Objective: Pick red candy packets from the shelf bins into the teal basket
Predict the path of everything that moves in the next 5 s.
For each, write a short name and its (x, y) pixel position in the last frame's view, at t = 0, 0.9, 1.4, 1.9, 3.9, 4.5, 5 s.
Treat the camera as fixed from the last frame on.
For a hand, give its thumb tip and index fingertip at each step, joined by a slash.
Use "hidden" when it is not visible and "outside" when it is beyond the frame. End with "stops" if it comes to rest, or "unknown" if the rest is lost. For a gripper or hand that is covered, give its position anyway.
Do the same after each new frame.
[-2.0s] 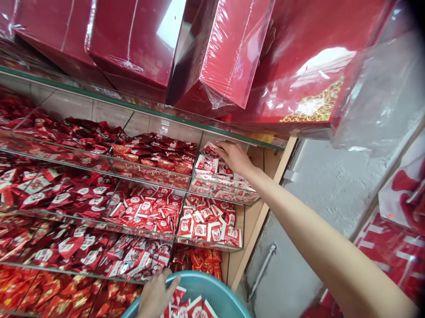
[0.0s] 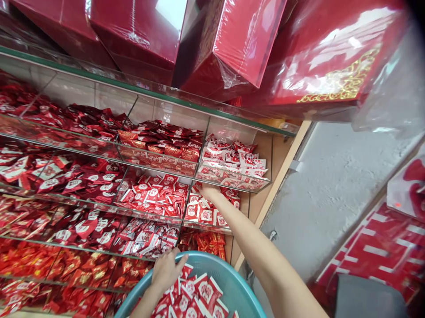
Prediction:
teal plastic basket: (191, 307) (190, 312) outside outside outside stops
red and white candy packet: hidden (199, 188) (207, 246) (222, 306) hidden hidden hidden

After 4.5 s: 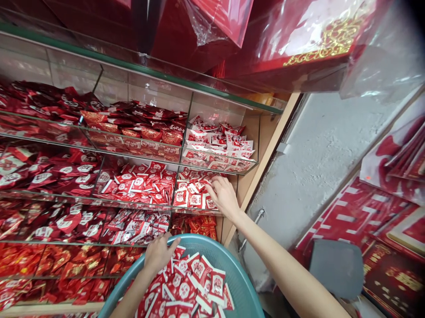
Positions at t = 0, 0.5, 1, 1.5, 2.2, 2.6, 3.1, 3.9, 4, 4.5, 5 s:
teal plastic basket: (183, 298) (183, 300) (179, 309) (179, 311) (181, 303) (182, 303) (183, 300) (183, 301) (183, 300) (180, 306) (178, 313)
red and white candy packet: hidden (209, 183) (213, 189) (219, 248) (210, 263) (215, 267) stops
red and white candy packet: hidden hidden hidden hidden hidden hidden hidden (215, 179) (215, 179) (213, 219) hidden
right hand: (208, 187)/(211, 190) (208, 184)/(212, 177) (210, 194)/(211, 180) (220, 254)/(219, 239) (217, 271)/(211, 263) (216, 234)/(212, 234) (218, 185)/(216, 181) (220, 181)/(215, 180) (219, 183)/(215, 181) (228, 218)/(226, 219) unknown

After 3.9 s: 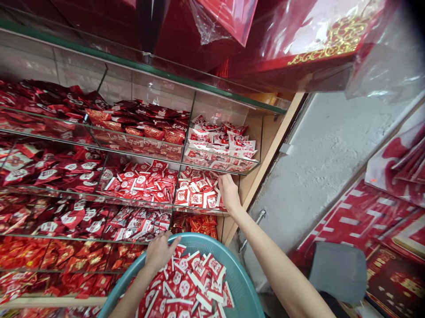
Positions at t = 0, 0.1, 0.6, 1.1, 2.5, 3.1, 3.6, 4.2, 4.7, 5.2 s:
teal plastic basket: (183, 298) (182, 297) (180, 303) (177, 310) (178, 304) (181, 302) (181, 298) (181, 298) (181, 300) (177, 312)
red and white candy packet: (216, 178) (216, 179) (213, 218) hidden (227, 287) (227, 293) stops
red and white candy packet: hidden hidden hidden hidden hidden hidden hidden (218, 181) (207, 189) (212, 273)
right hand: (221, 180)/(216, 179) (221, 182)/(216, 180) (228, 217)/(226, 218) unknown

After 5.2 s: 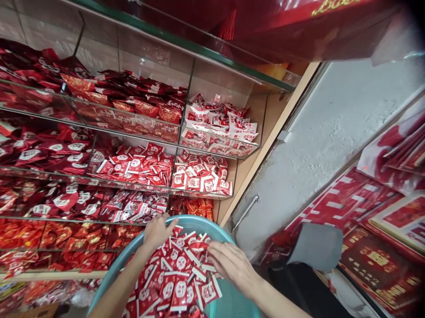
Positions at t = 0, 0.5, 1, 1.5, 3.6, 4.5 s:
teal plastic basket: (175, 283) (174, 283) (177, 278) (178, 276) (179, 271) (176, 282)
red and white candy packet: (208, 250) (209, 242) (200, 235) (202, 237) hidden hidden
red and white candy packet: hidden hidden hidden hidden (210, 163) (201, 227)
right hand: (214, 259)/(208, 250) (213, 243)/(209, 242) (201, 238)/(197, 237) (205, 238)/(203, 241) (215, 165)/(212, 164) (210, 218)/(209, 224)

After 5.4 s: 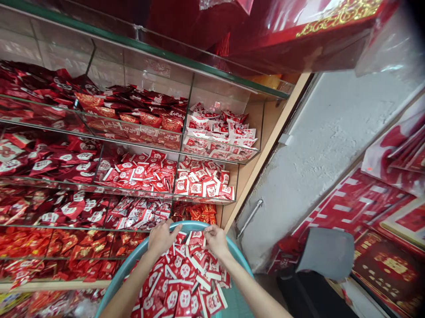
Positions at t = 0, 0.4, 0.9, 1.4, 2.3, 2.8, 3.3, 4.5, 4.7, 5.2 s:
red and white candy packet: hidden hidden hidden hidden hidden (211, 169) (215, 230) (211, 244) (209, 246) (206, 246)
right hand: (204, 231)/(205, 232) (205, 235)/(204, 233) (210, 231)/(207, 234) (213, 202)/(209, 200) (204, 172)/(202, 174) (217, 172)/(214, 172) (223, 243)/(218, 237) (216, 258)/(211, 257) (216, 258)/(212, 256) (213, 210)/(208, 205)

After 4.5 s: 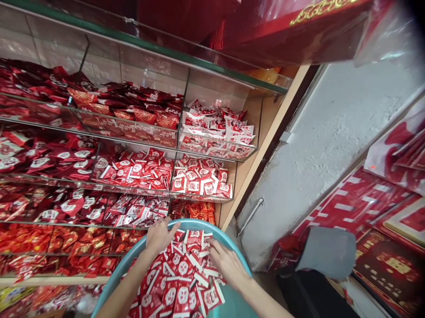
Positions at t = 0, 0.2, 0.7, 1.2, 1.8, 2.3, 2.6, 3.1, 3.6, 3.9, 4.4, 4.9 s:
teal plastic basket: (177, 286) (178, 286) (179, 283) (181, 278) (180, 278) (180, 279) (178, 283) (177, 284) stops
red and white candy packet: hidden hidden hidden hidden hidden (198, 166) (205, 196) (212, 240) (216, 240) (218, 246) (212, 240) (212, 241)
right hand: (213, 256)/(208, 255) (213, 255)/(209, 253) (209, 208)/(204, 203) (200, 164)/(203, 171) (195, 161)/(200, 164) (200, 156)/(199, 159) (219, 193)/(219, 197) (223, 233)/(223, 237) (224, 234)/(224, 239) (225, 235)/(225, 240) (216, 231)/(214, 235) (216, 239)/(215, 239)

